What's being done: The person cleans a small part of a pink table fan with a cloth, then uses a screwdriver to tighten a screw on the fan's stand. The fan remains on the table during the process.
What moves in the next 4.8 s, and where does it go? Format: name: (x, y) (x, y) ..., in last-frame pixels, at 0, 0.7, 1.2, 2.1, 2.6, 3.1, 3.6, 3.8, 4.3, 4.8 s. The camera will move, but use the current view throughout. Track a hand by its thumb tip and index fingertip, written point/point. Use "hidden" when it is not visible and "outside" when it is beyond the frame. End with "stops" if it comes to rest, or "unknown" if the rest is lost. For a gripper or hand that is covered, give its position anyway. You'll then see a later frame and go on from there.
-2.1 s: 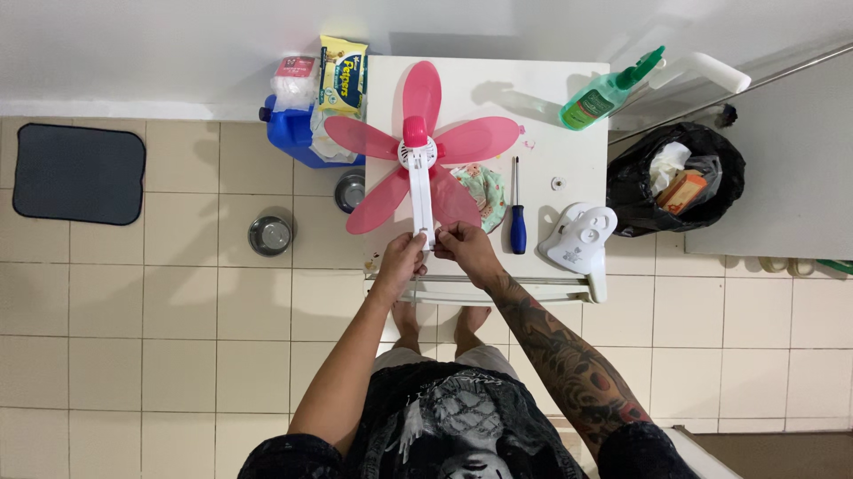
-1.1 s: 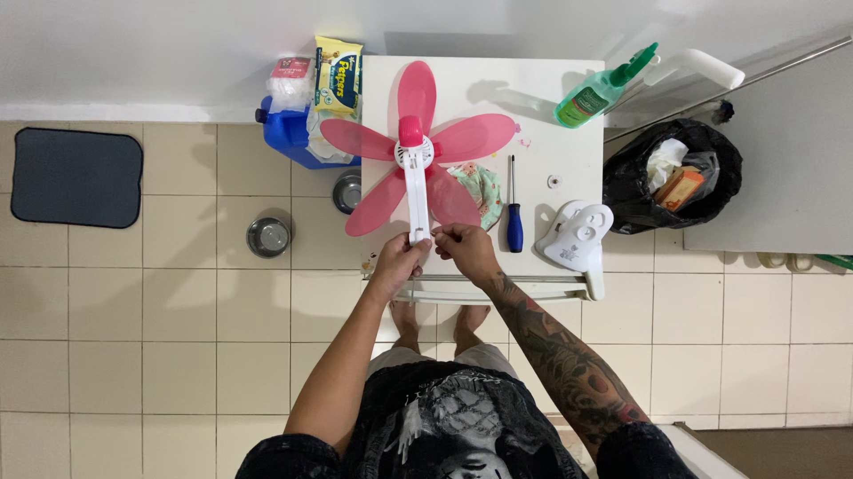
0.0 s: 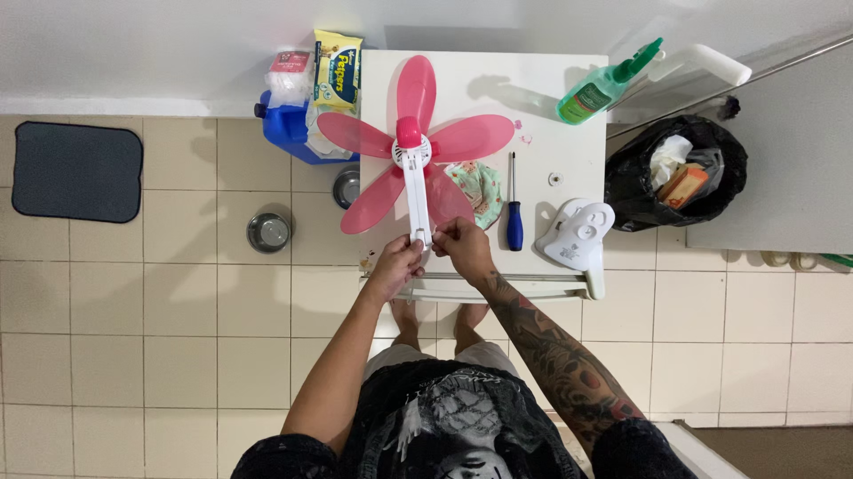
left hand: (421, 239)/(428, 244) (424, 239)/(429, 247) (428, 243)/(430, 242) (429, 239)/(428, 249) (432, 242)/(430, 247) (434, 240)/(433, 242) (441, 246)/(430, 243) (439, 249)/(431, 248) (406, 250)/(413, 249) (422, 241)/(422, 241)

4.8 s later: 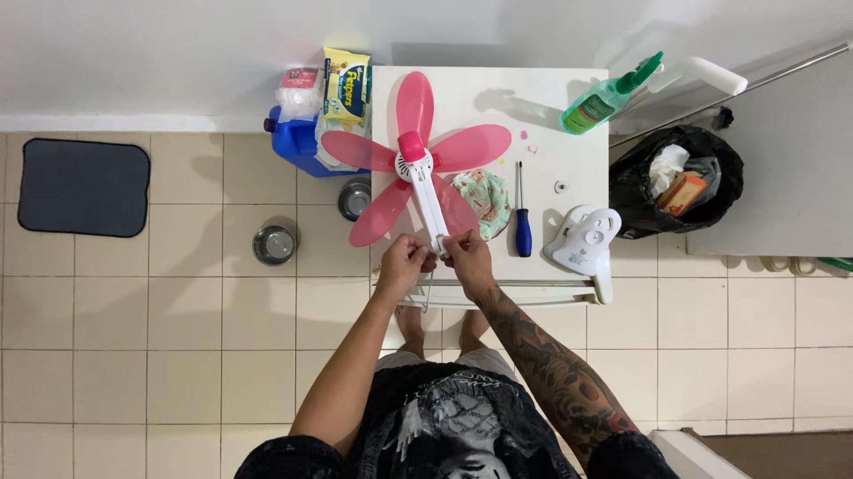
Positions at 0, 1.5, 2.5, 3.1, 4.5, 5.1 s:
blue-handled screwdriver: (522, 210) (522, 210) (519, 211) (479, 264) (468, 261) (469, 258)
left hand: (425, 247)/(425, 247) (440, 248)/(419, 253) (425, 243)/(406, 243) (414, 245)/(401, 239) stops
right hand: (446, 238)/(452, 244) (448, 268)/(436, 249) (516, 233)/(528, 225) (497, 276)/(496, 261) (487, 271)/(488, 254) (489, 268)/(486, 255)

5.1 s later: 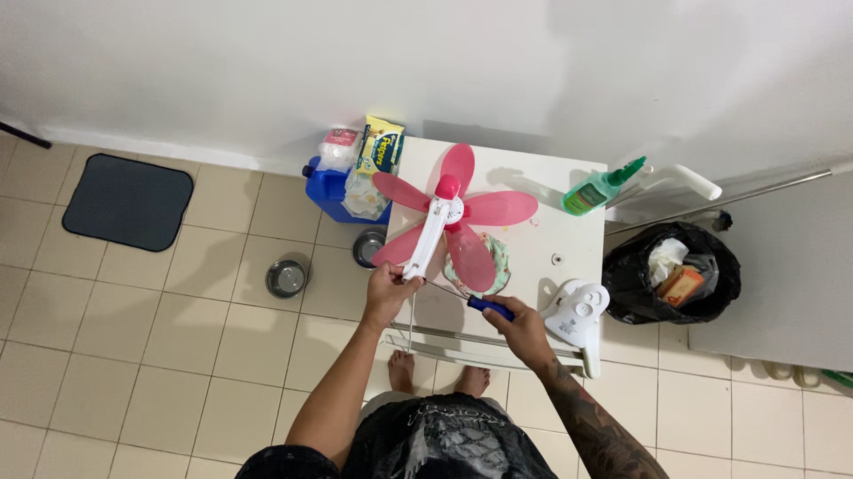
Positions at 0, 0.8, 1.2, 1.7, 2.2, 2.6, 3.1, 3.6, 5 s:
right hand: (487, 313)/(487, 301) (486, 323)/(495, 307) (493, 312)/(501, 295) (507, 290)/(506, 292) (492, 304)/(501, 286) (497, 299)/(502, 289) (500, 287)/(503, 286) (483, 298)/(493, 279) (479, 300)/(487, 289)

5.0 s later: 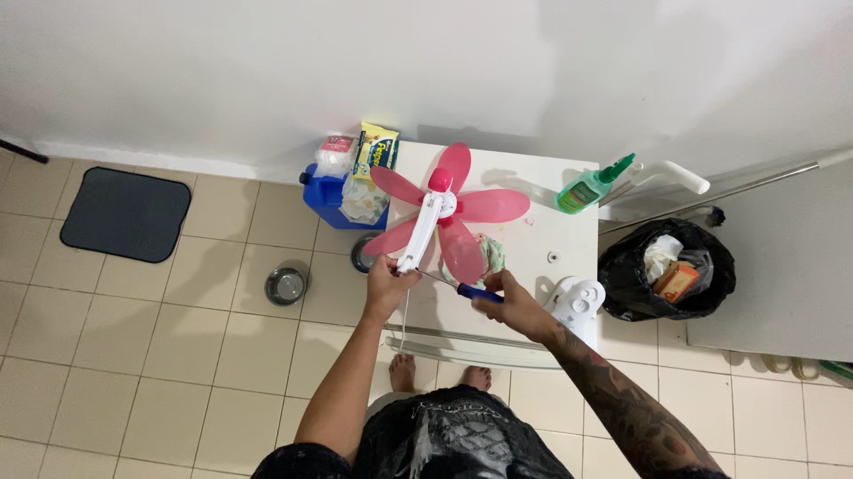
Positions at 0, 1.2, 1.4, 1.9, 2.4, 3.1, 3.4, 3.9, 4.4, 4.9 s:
pink-bladed fan with white arm: (437, 213) (431, 203) (429, 205) (429, 202) (424, 202) (417, 206) (423, 208) stops
blue-handled screwdriver: (460, 289) (452, 260) (457, 261) (460, 266) (462, 271) (465, 278) (459, 285) (444, 283) stops
left hand: (419, 273)/(402, 267) (409, 254)/(403, 248) (410, 255)/(403, 252) (409, 255)/(400, 255) (411, 256)/(400, 257) (403, 264)/(401, 274) (401, 261)/(400, 269) (386, 255)/(389, 261) stops
right hand: (478, 295)/(486, 285) (474, 273)/(482, 246) (487, 263)/(496, 251) (490, 267)/(497, 251) (487, 279)/(498, 261) (488, 284)/(493, 273) (490, 282)/(490, 292) (463, 297)/(471, 285) (457, 300)/(469, 288) (470, 307)/(474, 285)

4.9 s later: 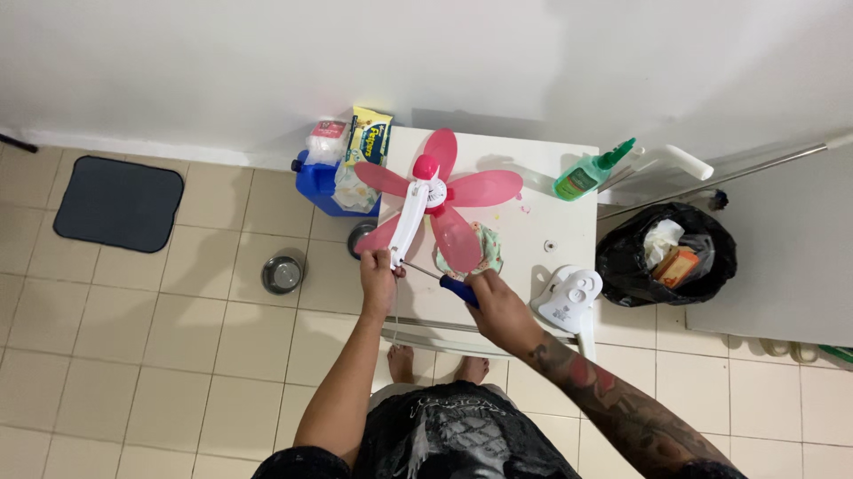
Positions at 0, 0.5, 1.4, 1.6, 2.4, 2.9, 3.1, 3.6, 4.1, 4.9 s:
blue-handled screwdriver: (443, 281) (446, 277) (457, 269) (457, 268) (453, 281) (448, 283) (444, 279) (433, 271) (432, 261) (439, 276)
left hand: (382, 247)/(387, 255) (382, 246)/(388, 255) (390, 245)/(394, 253) (390, 245)/(394, 253) (387, 245)/(392, 253) (377, 244)/(388, 237) (373, 243)/(385, 236) (368, 242)/(380, 243) stops
right hand: (468, 304)/(472, 282) (469, 286)/(482, 267) (484, 273)/(492, 261) (483, 276)/(493, 259) (475, 300)/(477, 280) (466, 303)/(460, 276) (461, 299)/(454, 273) (452, 289)/(440, 265) (449, 275)/(435, 259) (466, 277)/(455, 282)

